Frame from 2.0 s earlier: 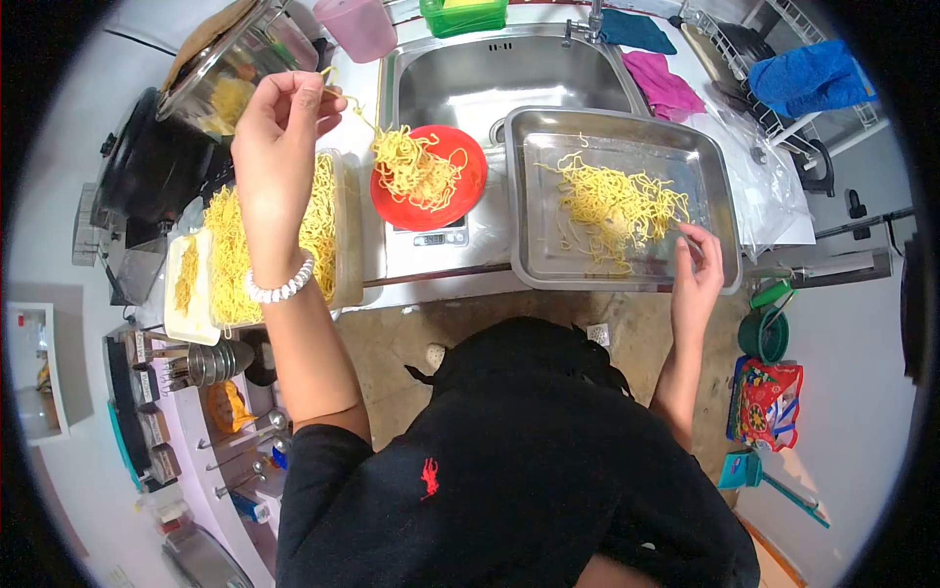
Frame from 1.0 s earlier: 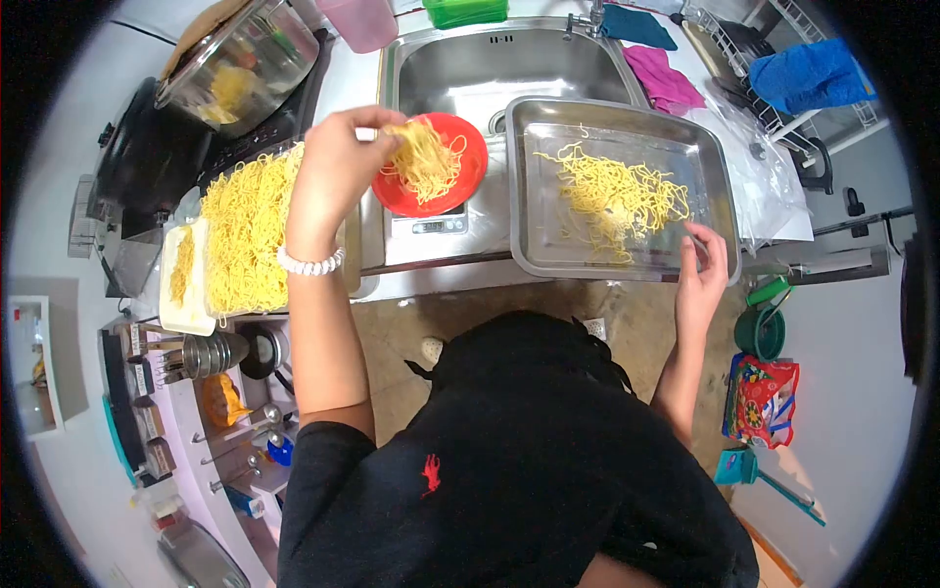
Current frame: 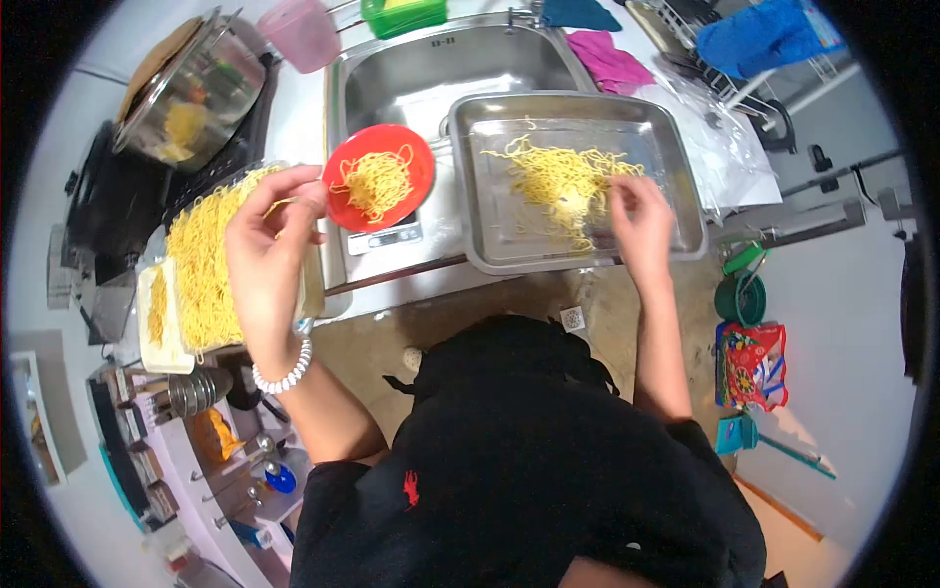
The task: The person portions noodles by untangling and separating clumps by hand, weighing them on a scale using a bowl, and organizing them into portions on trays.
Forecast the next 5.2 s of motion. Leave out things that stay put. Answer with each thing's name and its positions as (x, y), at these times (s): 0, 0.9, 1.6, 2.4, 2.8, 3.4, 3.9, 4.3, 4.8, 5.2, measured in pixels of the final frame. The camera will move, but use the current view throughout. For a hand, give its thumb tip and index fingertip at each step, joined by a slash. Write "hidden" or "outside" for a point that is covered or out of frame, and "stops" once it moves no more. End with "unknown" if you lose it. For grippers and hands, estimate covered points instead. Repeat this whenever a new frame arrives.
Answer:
few yellow noodle strands: (276, 206) (575, 99) (465, 18) hidden hidden hidden hidden hidden hidden hidden
small tangle of yellow noodles: (617, 173) (619, 182) (627, 181) (627, 181) (627, 181) (627, 181) (616, 181) (615, 187) (596, 198) (611, 195)
left hand: (314, 191)/(317, 175) (577, 140)/(573, 96) outside (282, 208)/(282, 201) (272, 220)/(272, 212) (390, 188)/(384, 158) (352, 165)/(361, 147) (382, 136)/(390, 129) (607, 190)/(613, 153) (614, 234)/(609, 216)
right hand: (617, 197)/(615, 180) (603, 109)/(596, 89) (555, 191)/(556, 196) (560, 223)/(567, 175) (559, 223)/(567, 176) (558, 223)/(568, 175) (604, 191)/(608, 178) (643, 177)/(646, 177) (613, 189)/(625, 178) (615, 194)/(636, 185)

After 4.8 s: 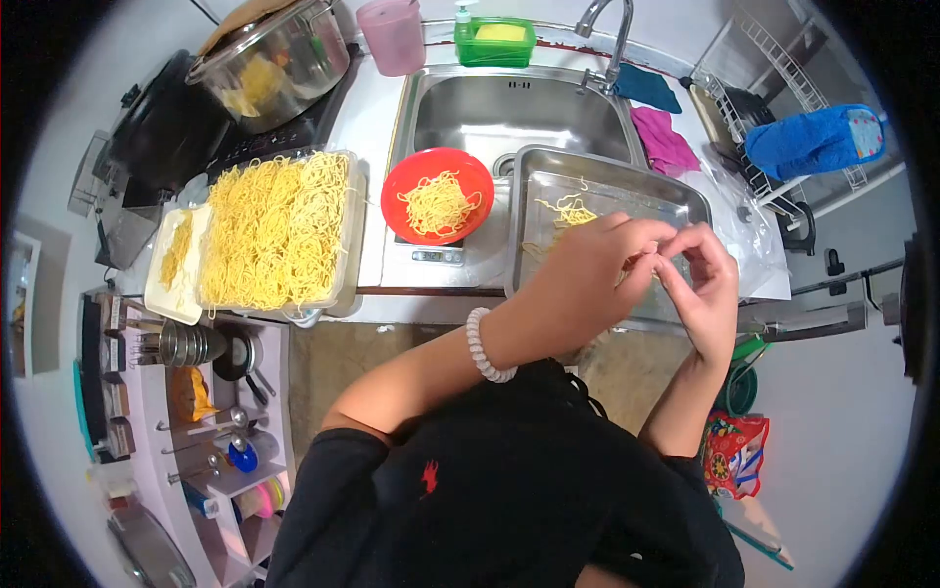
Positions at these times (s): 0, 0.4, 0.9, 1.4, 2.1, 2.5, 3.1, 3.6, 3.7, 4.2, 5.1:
portion of yellow noodles: (438, 204) (438, 204) (438, 204) (438, 204) (454, 195) (447, 188) (185, 216) (205, 226) (193, 229) (198, 223) (198, 223)
left hand: (653, 262)/(664, 232) (650, 299)/(647, 283) (482, 160)/(480, 157) (363, 175)/(364, 169) (466, 212)/(444, 171) (436, 186)/(436, 182) (187, 218)/(192, 208) (202, 238)/(206, 209) (192, 240)/(196, 215) (180, 216)/(187, 209) (178, 270)/(169, 259)
right hand: (655, 261)/(667, 254) (657, 266)/(676, 263) (652, 277)/(655, 270) (646, 288)/(646, 283) (629, 292)/(630, 287) (612, 287)/(614, 285) (508, 259)/(508, 258) (355, 263)/(359, 261) (349, 268)/(353, 265) (297, 266)/(303, 265) (191, 288)/(186, 276)

